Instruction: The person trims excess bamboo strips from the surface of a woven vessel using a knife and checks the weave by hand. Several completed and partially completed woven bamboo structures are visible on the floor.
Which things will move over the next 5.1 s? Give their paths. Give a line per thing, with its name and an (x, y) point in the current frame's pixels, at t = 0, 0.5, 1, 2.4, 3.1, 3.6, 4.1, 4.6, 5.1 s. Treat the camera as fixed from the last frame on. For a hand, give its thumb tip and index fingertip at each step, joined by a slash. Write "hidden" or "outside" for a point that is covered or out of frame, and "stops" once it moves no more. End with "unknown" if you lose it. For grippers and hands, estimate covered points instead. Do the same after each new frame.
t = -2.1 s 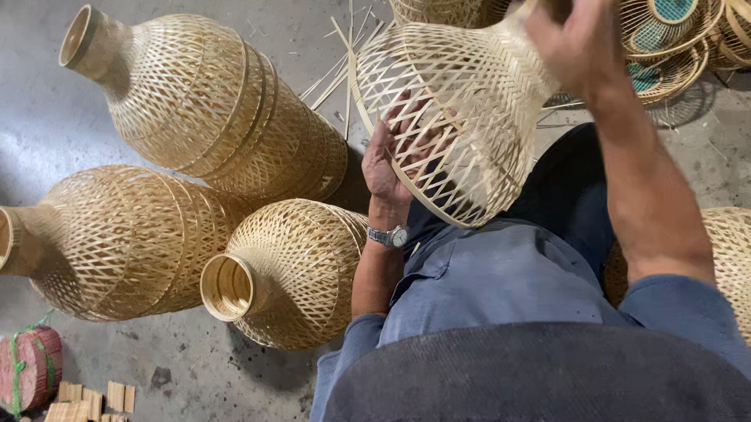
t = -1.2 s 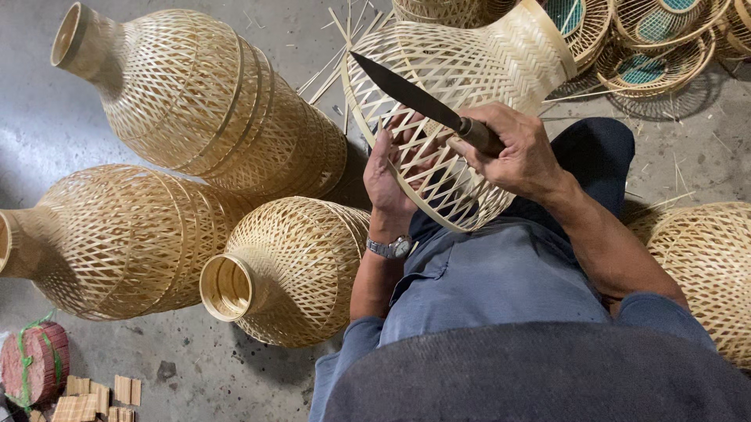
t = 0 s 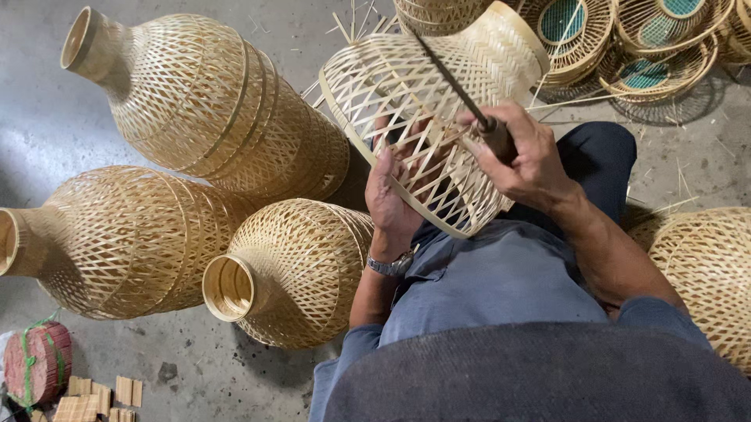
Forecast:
knife with wooden handle: (467, 101) (421, 164) (426, 175) (391, 171) (443, 142) (393, 161) (424, 142) (419, 176) (397, 168)
left hand: (384, 153)/(391, 117) (390, 161)/(392, 125) (382, 167)/(403, 145) (406, 194)/(386, 143) (379, 168)/(387, 136) (383, 172)/(384, 133) (379, 175)/(377, 127) (353, 133)/(382, 106) (369, 137)/(392, 121)
right hand: (474, 145)/(476, 124) (459, 176)/(464, 155) (458, 192)/(454, 156) (447, 177)/(427, 123) (461, 173)/(458, 149) (443, 174)/(439, 158) (455, 176)/(449, 160) (456, 180)/(456, 161) (443, 175)/(440, 153)

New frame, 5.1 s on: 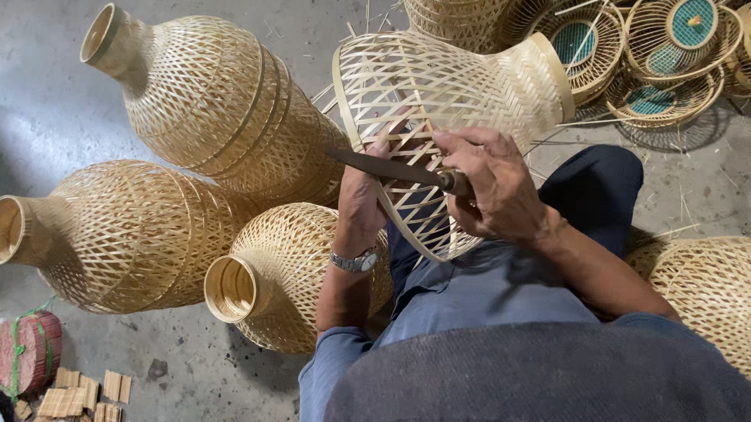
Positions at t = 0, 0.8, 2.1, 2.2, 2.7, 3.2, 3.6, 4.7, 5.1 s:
open-weave bamboo vessel: (444, 120) (433, 129) (444, 128) (444, 128) (441, 131) (445, 128) (446, 124) (440, 117) (428, 114)
knife with wooden handle: (406, 172) (401, 201) (388, 215) (393, 209) (384, 189) (390, 197) (395, 200) (429, 160) (492, 104)
left hand: (380, 140)/(402, 125) (359, 161)/(388, 141) (364, 156)/(383, 126) (370, 159)/(383, 127) (365, 159)/(379, 132) (366, 163)/(376, 132) (363, 160)/(378, 130) (360, 141)/(381, 114) (359, 139)/(391, 123)
right hand: (451, 181)/(450, 159) (444, 209)/(437, 184) (440, 212)/(437, 187) (440, 210)/(438, 183) (428, 202)/(423, 157) (431, 210)/(422, 165) (435, 208)/(423, 166) (450, 187)/(453, 166) (463, 166)/(467, 144)

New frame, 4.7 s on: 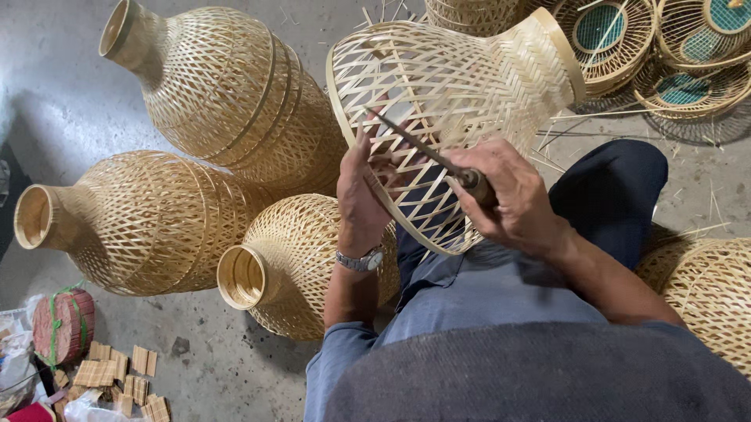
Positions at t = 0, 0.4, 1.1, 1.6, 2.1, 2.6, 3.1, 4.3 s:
open-weave bamboo vessel: (446, 113) (434, 109) (429, 97) (431, 89) (432, 86) (435, 92) (430, 95) (441, 97)
knife with wooden handle: (434, 157) (501, 100) (573, 67) (546, 82) (604, 74) (485, 139) (462, 137) (468, 133)
left hand: (364, 137)/(386, 109) (363, 135)/(396, 119) (319, 97)/(344, 73) (318, 103)/(340, 82) (311, 98)/(337, 74) (324, 91)/(362, 66) (324, 92)/(363, 67) (328, 76)/(377, 56)
right hand: (455, 185)/(458, 164) (470, 163)/(474, 141) (525, 129)/(530, 126) (518, 135)/(526, 118) (564, 97)/(557, 99) (471, 155)/(470, 141) (457, 152)/(455, 135) (471, 144)/(465, 126)

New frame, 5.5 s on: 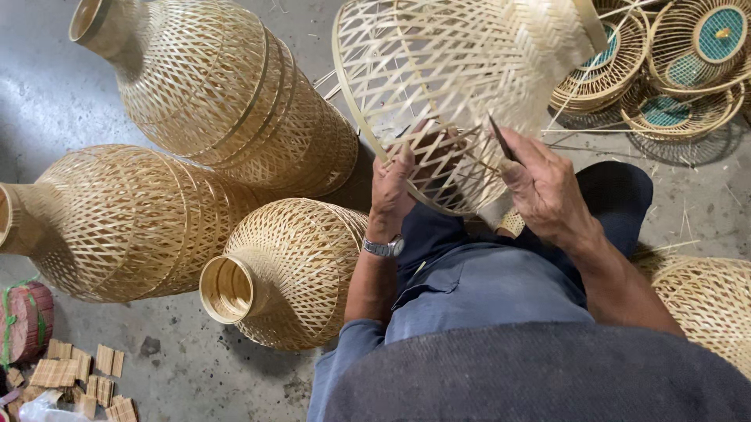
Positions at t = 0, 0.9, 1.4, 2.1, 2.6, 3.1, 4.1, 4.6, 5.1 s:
open-weave bamboo vessel: (458, 82) (430, 78) (437, 82) (472, 81) (478, 82) (480, 83) (470, 75) (466, 76) (463, 85)
knife with wooden handle: (508, 150) (538, 122) (599, 83) (627, 82) (647, 82) (646, 91) (491, 174) (464, 169) (646, 41)
left hand: (409, 147)/(426, 122) (465, 198)/(461, 173) (462, 211)/(460, 187) (356, 140)/(406, 110) (374, 135)/(418, 97) (402, 138)/(428, 104) (429, 168)/(427, 112) (426, 164)/(421, 114) (407, 166)/(407, 120)
right hand: (493, 166)/(494, 126) (499, 115)/(508, 83) (558, 52)/(582, 38) (591, 65)/(601, 73) (612, 61)/(622, 59) (610, 72)/(622, 68) (468, 185)/(453, 148) (463, 176)/(435, 143) (602, 56)/(643, 10)

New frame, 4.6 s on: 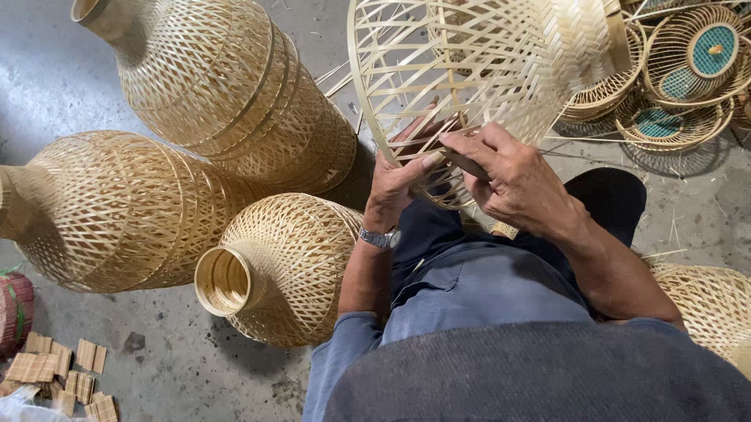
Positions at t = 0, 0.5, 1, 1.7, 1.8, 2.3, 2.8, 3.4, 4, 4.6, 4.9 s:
open-weave bamboo vessel: (479, 75) (476, 84) (468, 87) (467, 90) (469, 93) (465, 89) (462, 90) (463, 82) (445, 85) stops
knife with wooden handle: (474, 166) (658, 49) (583, 142) (596, 135) (602, 132) (641, 103) (622, 115) (618, 100) (631, 105) (643, 111) (648, 109)
left hand: (435, 160)/(432, 111) (416, 161)/(417, 116) (415, 169)/(417, 121) (412, 173)/(414, 124) (404, 167)/(413, 123) (407, 154)/(418, 120) (404, 151)/(417, 119) (404, 145)/(415, 110) (382, 157)/(393, 117) (387, 169)/(398, 129) (386, 169)/(396, 131)
right hand: (472, 174)/(448, 139) (615, 61)/(657, 18) (519, 133)/(536, 75) (495, 142)/(472, 100) (497, 138)/(472, 100) (523, 111)/(481, 100) (508, 123)/(475, 96) (513, 102)/(488, 63) (586, 48)/(593, 23) (509, 110)/(502, 40) (507, 107)/(484, 60)

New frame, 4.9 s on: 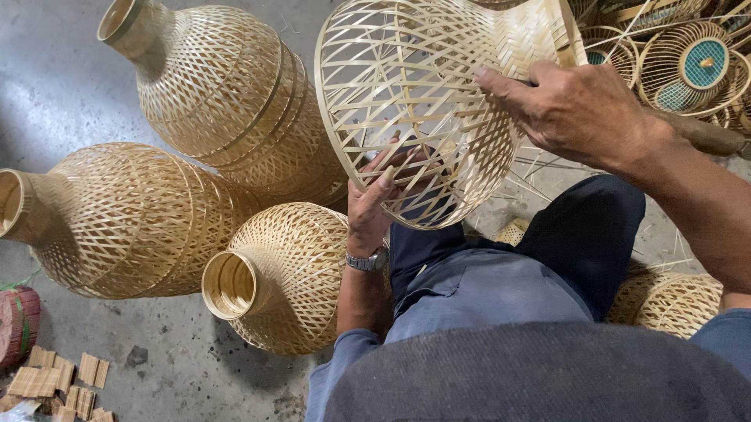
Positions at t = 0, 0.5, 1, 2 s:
knife with wooden handle: (634, 117) (634, 121) (621, 127) hidden
left hand: (387, 176)/(398, 141) (390, 179)/(399, 145) (386, 176)/(398, 144) (375, 178)/(383, 147)
right hand: (502, 117)/(479, 74) (502, 120)/(487, 67) (497, 121)/(477, 80) (587, 39)/(593, 19)

